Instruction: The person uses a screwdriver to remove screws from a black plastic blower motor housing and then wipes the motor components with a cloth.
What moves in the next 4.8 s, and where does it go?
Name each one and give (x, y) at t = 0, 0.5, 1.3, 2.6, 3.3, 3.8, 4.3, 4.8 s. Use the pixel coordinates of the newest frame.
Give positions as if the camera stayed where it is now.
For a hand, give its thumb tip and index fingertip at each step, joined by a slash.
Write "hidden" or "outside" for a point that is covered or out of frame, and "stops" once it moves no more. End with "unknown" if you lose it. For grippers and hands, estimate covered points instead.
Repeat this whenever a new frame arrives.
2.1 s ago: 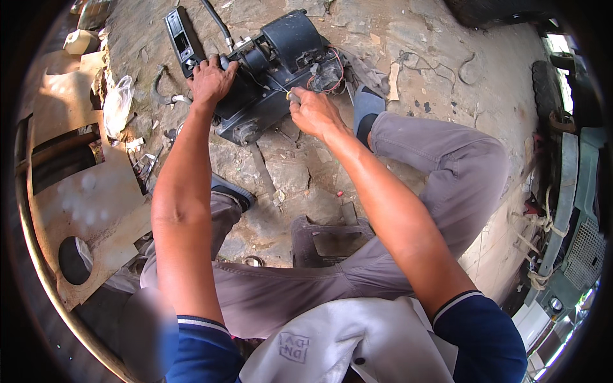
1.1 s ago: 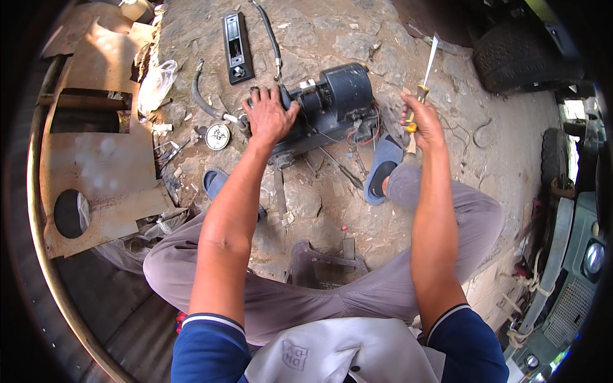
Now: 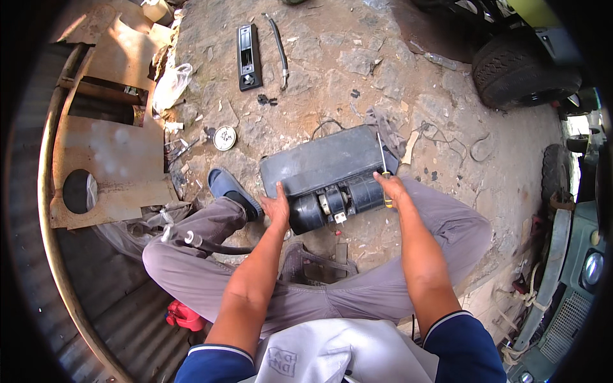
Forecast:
black plastic blower motor housing with hose: (328, 177) (327, 177) (322, 175) (319, 160) (319, 165) (323, 164) (323, 161) (321, 153)
yellow and black handled screwdriver: (386, 174) (387, 171) (382, 163) (384, 154) (380, 153) (383, 150) (384, 144) (386, 145)
left hand: (280, 182)/(260, 193) (268, 185)/(280, 191) (268, 175)/(282, 182) (260, 151)/(272, 159) (264, 155)/(274, 165) (266, 151)/(274, 161) (266, 145)/(275, 157) (267, 122)/(259, 133)
right hand: (374, 173)/(379, 184) (375, 171)/(379, 178) (371, 167)/(376, 171) (370, 157)/(374, 165) (368, 160)/(372, 165) (372, 158)/(374, 163) (373, 150)/(373, 156) (377, 129)/(377, 131)

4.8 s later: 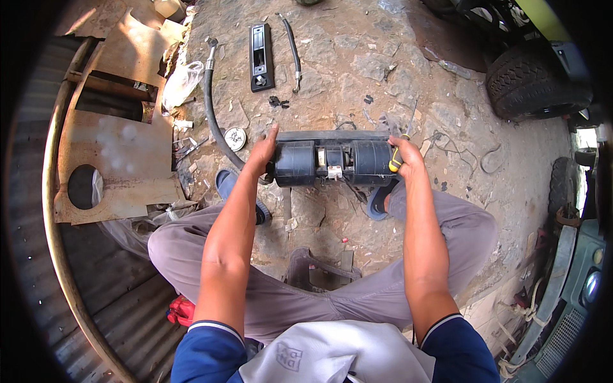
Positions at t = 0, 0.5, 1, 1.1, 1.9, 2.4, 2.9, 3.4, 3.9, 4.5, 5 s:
black plastic blower motor housing with hose: (331, 159) (336, 137) (332, 129) (332, 125) (330, 113) (332, 119) (330, 119) (333, 118) stops
yellow and black handled screwdriver: (397, 153) (409, 118) (397, 114) (392, 108) (396, 116) (351, 152) (352, 148) (346, 152) (351, 199) (346, 215) (332, 217)
left hand: (278, 125)/(269, 135) (310, 156)/(307, 107) (309, 139)/(306, 95) (311, 131)/(302, 89) (307, 116)/(296, 72) (305, 125)/(295, 78) (303, 126)/(292, 79) (305, 124)/(295, 78) (305, 127)/(295, 80) (305, 140)/(292, 92) (302, 135)/(292, 88)
right hand: (390, 136)/(389, 139) (394, 114)/(392, 116) (382, 117)/(393, 110) (379, 112)/(391, 102) (381, 115)/(385, 125) (346, 156)/(349, 163) (346, 153)/(347, 159) (340, 157)/(346, 160) (349, 210)/(350, 204) (351, 221)/(353, 216) (381, 200)/(386, 203)

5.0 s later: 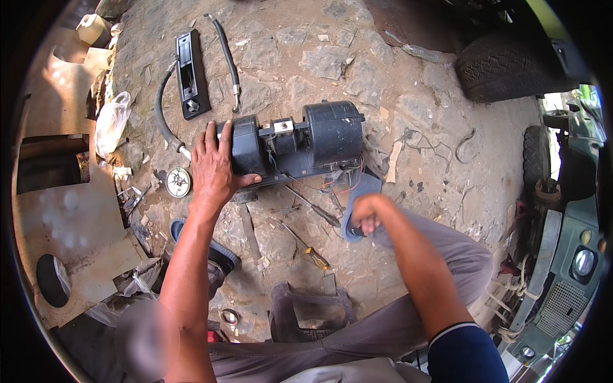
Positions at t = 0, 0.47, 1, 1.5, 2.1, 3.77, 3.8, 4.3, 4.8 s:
grey cloth rag: hidden hidden (367, 145) (366, 145) (547, 161) (326, 199) (336, 192) (356, 139) (354, 155)
right hand: (356, 224)/(361, 225) (375, 165)/(380, 157) (461, 98)/(454, 98) (367, 131)/(368, 135) (574, 123)/(561, 115) (342, 189)/(344, 175) (350, 179)/(352, 166) (349, 128)/(361, 117) (354, 124)/(360, 115)

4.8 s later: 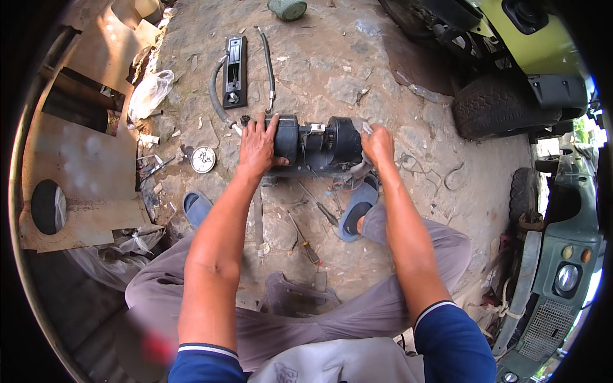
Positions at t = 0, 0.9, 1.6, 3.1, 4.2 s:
grey cloth rag: (364, 149) (368, 156) (363, 150) (370, 139) (360, 128)
right hand: (364, 133)/(369, 128) (365, 130)/(370, 128) (364, 128)/(369, 126) (367, 129)/(373, 129) (350, 129)/(357, 127)

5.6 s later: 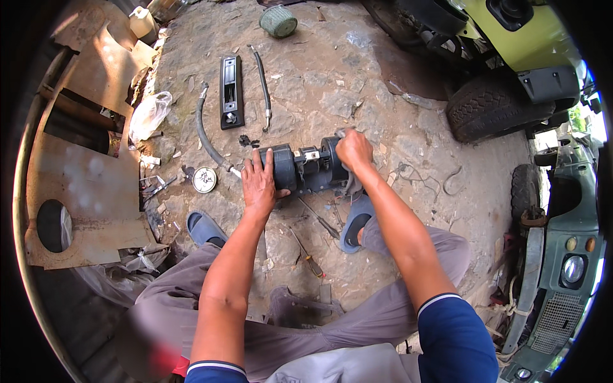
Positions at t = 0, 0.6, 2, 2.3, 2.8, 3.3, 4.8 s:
black plastic blower motor housing with hose: (308, 169) (305, 172) (304, 158) (301, 157) (304, 161) (302, 168) (305, 169)
grey cloth rag: (349, 156) (349, 147) (354, 134) (346, 155) (367, 157) (461, 214) (313, 240)
left hand: (285, 194)/(268, 149) (283, 194)/(266, 151) (280, 169)/(268, 125) (277, 165)/(263, 125) (279, 173)/(266, 129) (272, 192)/(260, 146) (302, 220)/(312, 221)
right hand: (348, 141)/(350, 139) (345, 147)/(350, 143) (345, 144)/(353, 139) (348, 153)/(350, 153) (364, 147)/(363, 139) (456, 200)/(452, 197) (310, 244)/(315, 235)

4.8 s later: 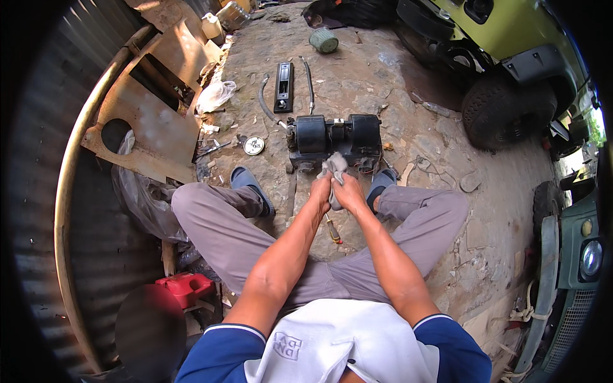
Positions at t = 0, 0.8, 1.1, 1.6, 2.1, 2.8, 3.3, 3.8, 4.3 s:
yellow and black handled screwdriver: (329, 222) (329, 222) (329, 222) (329, 222) (329, 222) (329, 222) (333, 226) (333, 168) (337, 182)
grey cloth rag: (334, 174) (360, 173) (359, 180) (371, 141) (367, 133) (365, 127) stops
left hand: (328, 168)/(337, 174) (352, 174)/(365, 176) (340, 165)/(347, 175) (289, 123)/(285, 128) (243, 106)/(235, 106) (251, 137)/(243, 129) (237, 130)/(230, 123) (239, 149)/(235, 148) (251, 163)/(250, 164)
right hand: (332, 178)/(337, 177) (361, 164)/(363, 165) (354, 174)/(362, 167) (379, 133)/(378, 123) (377, 126)/(382, 116) (338, 215)/(343, 217) (332, 235)/(340, 232) (349, 177)/(354, 172) (353, 197)/(355, 191)

